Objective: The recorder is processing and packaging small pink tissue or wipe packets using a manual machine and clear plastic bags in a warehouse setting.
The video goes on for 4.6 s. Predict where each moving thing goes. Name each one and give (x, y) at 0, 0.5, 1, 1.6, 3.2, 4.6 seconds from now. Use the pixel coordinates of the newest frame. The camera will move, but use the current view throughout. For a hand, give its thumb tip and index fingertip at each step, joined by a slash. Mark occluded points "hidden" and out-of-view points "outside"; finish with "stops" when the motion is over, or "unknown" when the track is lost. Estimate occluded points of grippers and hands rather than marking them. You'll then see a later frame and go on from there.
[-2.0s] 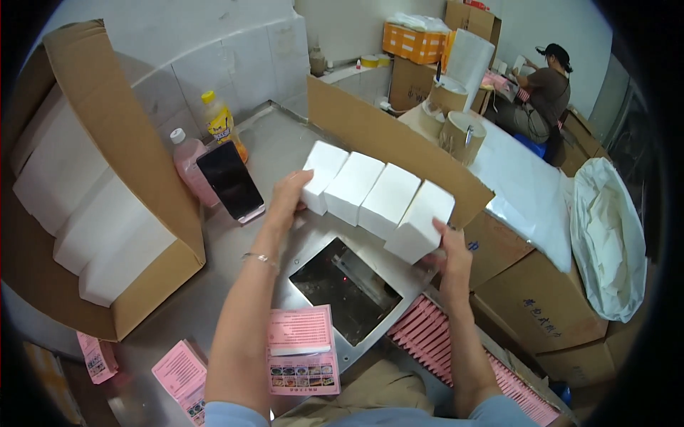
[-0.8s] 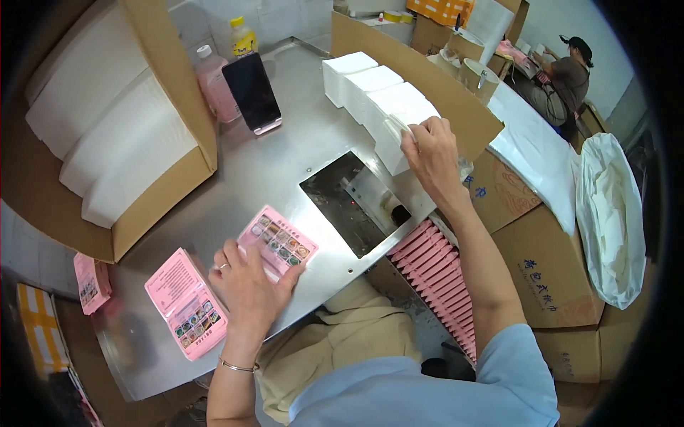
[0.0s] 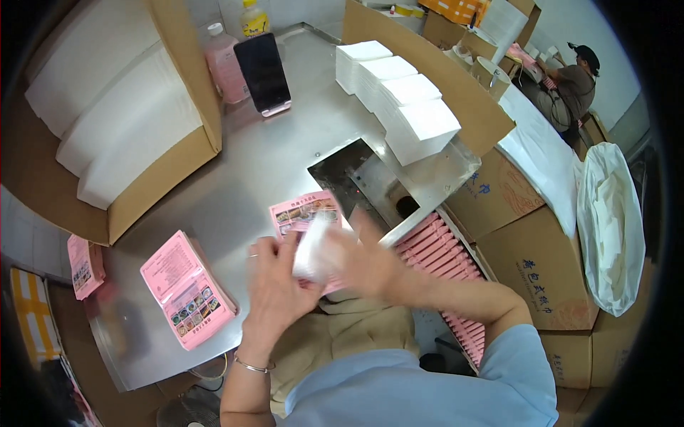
pink printed tissue sleeve: (310, 237) (350, 202) (386, 189) hidden hidden hidden
pink printed tissue sleeve: (187, 289) (187, 289) (209, 260) (328, 247) (355, 192) hidden
pink printed tissue sleeve: hidden hidden hidden (186, 287) (186, 287) (307, 235)
left hand: (315, 279)/(298, 233) (284, 294)/(287, 270) (213, 285)/(210, 277) (324, 278)/(317, 254) (281, 288)/(281, 262) (326, 263)/(306, 230)
right hand: (349, 256)/(335, 236) (358, 203)/(357, 199) (412, 131)/(417, 126) (397, 166)/(394, 141) (359, 200)/(362, 197) (400, 150)/(404, 135)

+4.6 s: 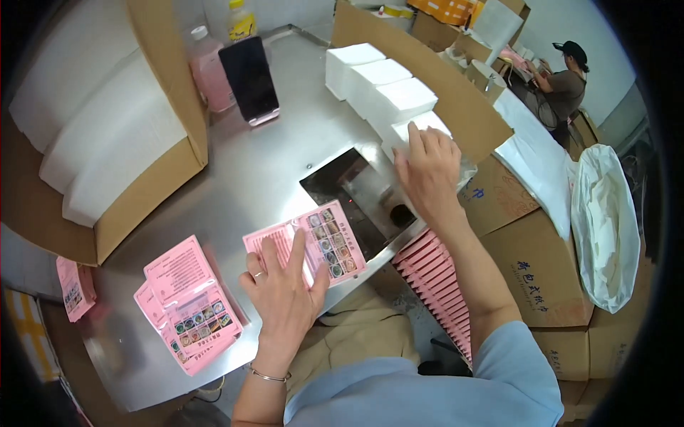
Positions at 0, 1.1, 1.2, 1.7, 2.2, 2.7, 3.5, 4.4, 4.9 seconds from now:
pink printed tissue sleeve: (305, 251) (349, 213) (376, 199) hidden hidden hidden hidden hidden hidden
pink printed tissue sleeve: (191, 296) (191, 296) (191, 290) (328, 258) (311, 246) (331, 258) (376, 200) hidden hidden
pink printed tissue sleeve: hidden hidden hidden (192, 285) (192, 285) (192, 285) (184, 284) (296, 255) (305, 253)
small wad of white tissues: hidden hidden (411, 133) (347, 195) (306, 250) hidden hidden hidden hidden
left hand: (325, 277)/(303, 245) (234, 318)/(234, 294) (187, 323)/(182, 308) (327, 292)/(318, 260) (322, 277)/(304, 239) (329, 285)/(320, 255) (185, 318)/(176, 300) (325, 279)/(302, 240) (321, 280)/(293, 259)
right hand: (399, 161)/(404, 145) (365, 208)/(371, 206) (393, 161)/(402, 159) (365, 236)/(348, 213) (378, 192)/(382, 175) (406, 175)/(399, 152) (389, 171)/(399, 159) (323, 266)/(317, 253) (410, 161)/(410, 153)

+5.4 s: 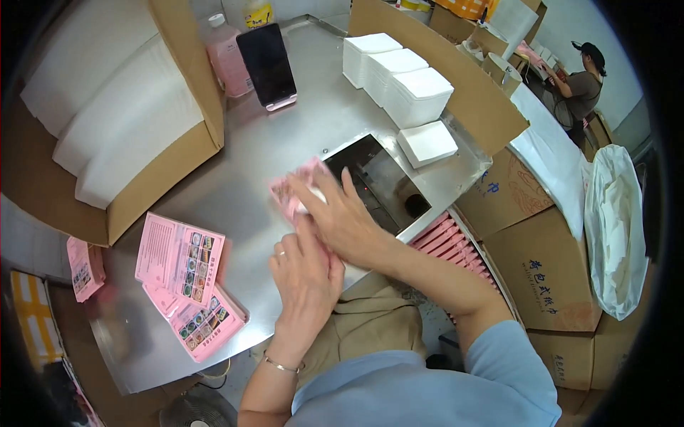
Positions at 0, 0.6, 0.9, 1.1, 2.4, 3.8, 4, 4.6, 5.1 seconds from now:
white tissue stack: (427, 144) (427, 144) (427, 144) (427, 144) (427, 144) (459, 111) hidden hidden hidden
pink printed tissue sleeve: (307, 203) (305, 193) (362, 199) (396, 189) hidden hidden hidden hidden hidden
pink printed tissue sleeve: (180, 258) (180, 258) (180, 258) (181, 259) (327, 240) (397, 193) (397, 193) hidden hidden
pink printed tissue sleeve: hidden hidden hidden hidden (193, 296) (193, 296) (205, 269) (307, 247) (330, 246)
left hand: (334, 263)/(304, 222) (319, 263)/(306, 214) (213, 277)/(200, 256) (182, 280)/(175, 272) (342, 265)/(321, 232) (198, 286)/(186, 267) (205, 287)/(198, 282) (314, 265)/(311, 261) (338, 265)/(333, 259)
right hand: (318, 227)/(301, 202) (313, 217)/(311, 203) (370, 195)/(377, 197) (411, 154)/(419, 154) (417, 157)/(423, 154) (456, 128)/(457, 120) (420, 87)/(421, 83) (414, 96)/(422, 95) (429, 103)/(425, 86)

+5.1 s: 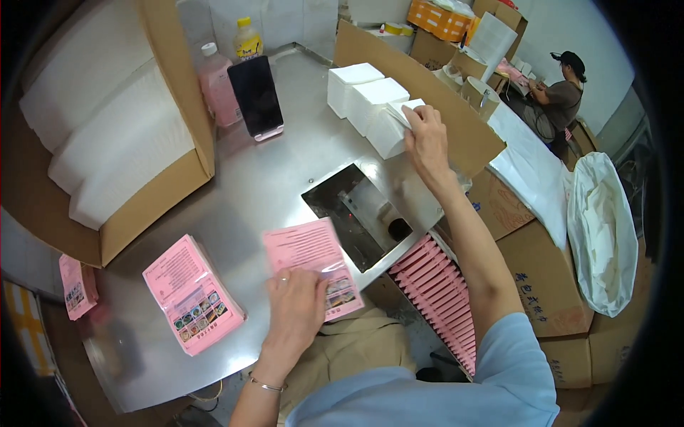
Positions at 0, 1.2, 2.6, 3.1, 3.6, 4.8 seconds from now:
white tissue stack: (393, 129) (393, 129) (392, 140) (406, 160) stops
pink printed tissue sleeve: (192, 295) (192, 295) (255, 276) (308, 261) (293, 264) (348, 222)
small wad of white tissues: hidden hidden (390, 134) (311, 267) (288, 269) hidden
left hand: (323, 289)/(317, 283) (323, 295)/(312, 266) (251, 292)/(240, 274) (315, 305)/(300, 270) (318, 291)/(296, 258) (220, 309)/(203, 289)
right hand: (405, 131)/(401, 114) (390, 144)/(384, 127) (367, 160)/(377, 158) (339, 278)/(326, 262) (381, 188)/(386, 166) (361, 236)/(369, 240)

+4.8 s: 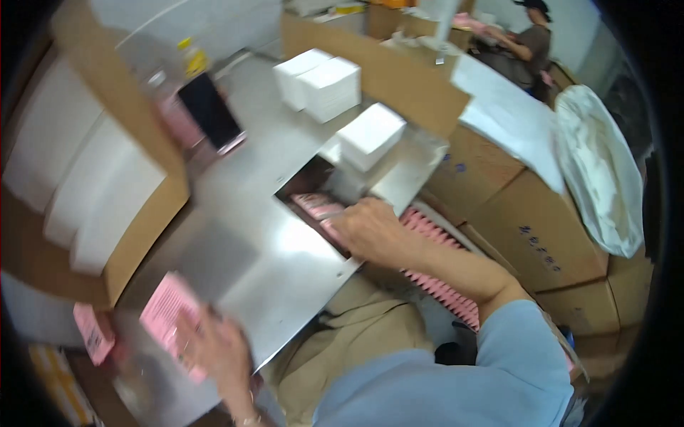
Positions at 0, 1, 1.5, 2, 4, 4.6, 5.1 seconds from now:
clear plastic bag: hidden (509, 82) (189, 278) (217, 272) (180, 262) (219, 257) (219, 257)
left hand: (223, 325)/(203, 309) (171, 352)/(153, 344) (167, 361)/(152, 348) (226, 337)/(191, 328) (161, 352)/(150, 332) (141, 343)/(141, 332) (417, 321)/(424, 313)
right hand: (341, 225)/(350, 227) (523, 91)/(523, 96) (219, 330)/(220, 321) (286, 251)/(276, 224) (290, 215)/(270, 206) (382, 237)/(376, 223) (513, 339)/(533, 341)

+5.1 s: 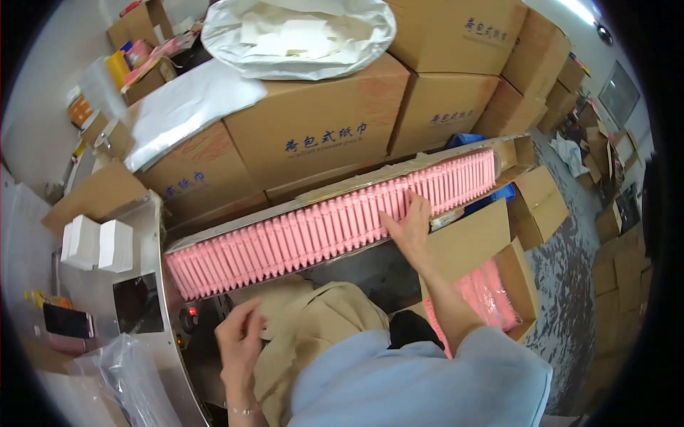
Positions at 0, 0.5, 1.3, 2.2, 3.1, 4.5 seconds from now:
clear plastic bag: (130, 382) (130, 382) (130, 382) (130, 382) (130, 382) (126, 414)
row of pink tissue packets: (315, 232) (315, 232) (315, 232) (318, 231) (321, 236) outside
left hand: (256, 313)/(256, 302) (366, 249)/(356, 217) (330, 252)/(299, 232) (269, 268)/(225, 261) (288, 265)/(248, 254) outside
right hand: (388, 213)/(408, 193) (376, 218)/(405, 192) (380, 216)/(409, 191) (367, 216)/(392, 190) (374, 231)/(396, 192) (135, 377)/(116, 329)

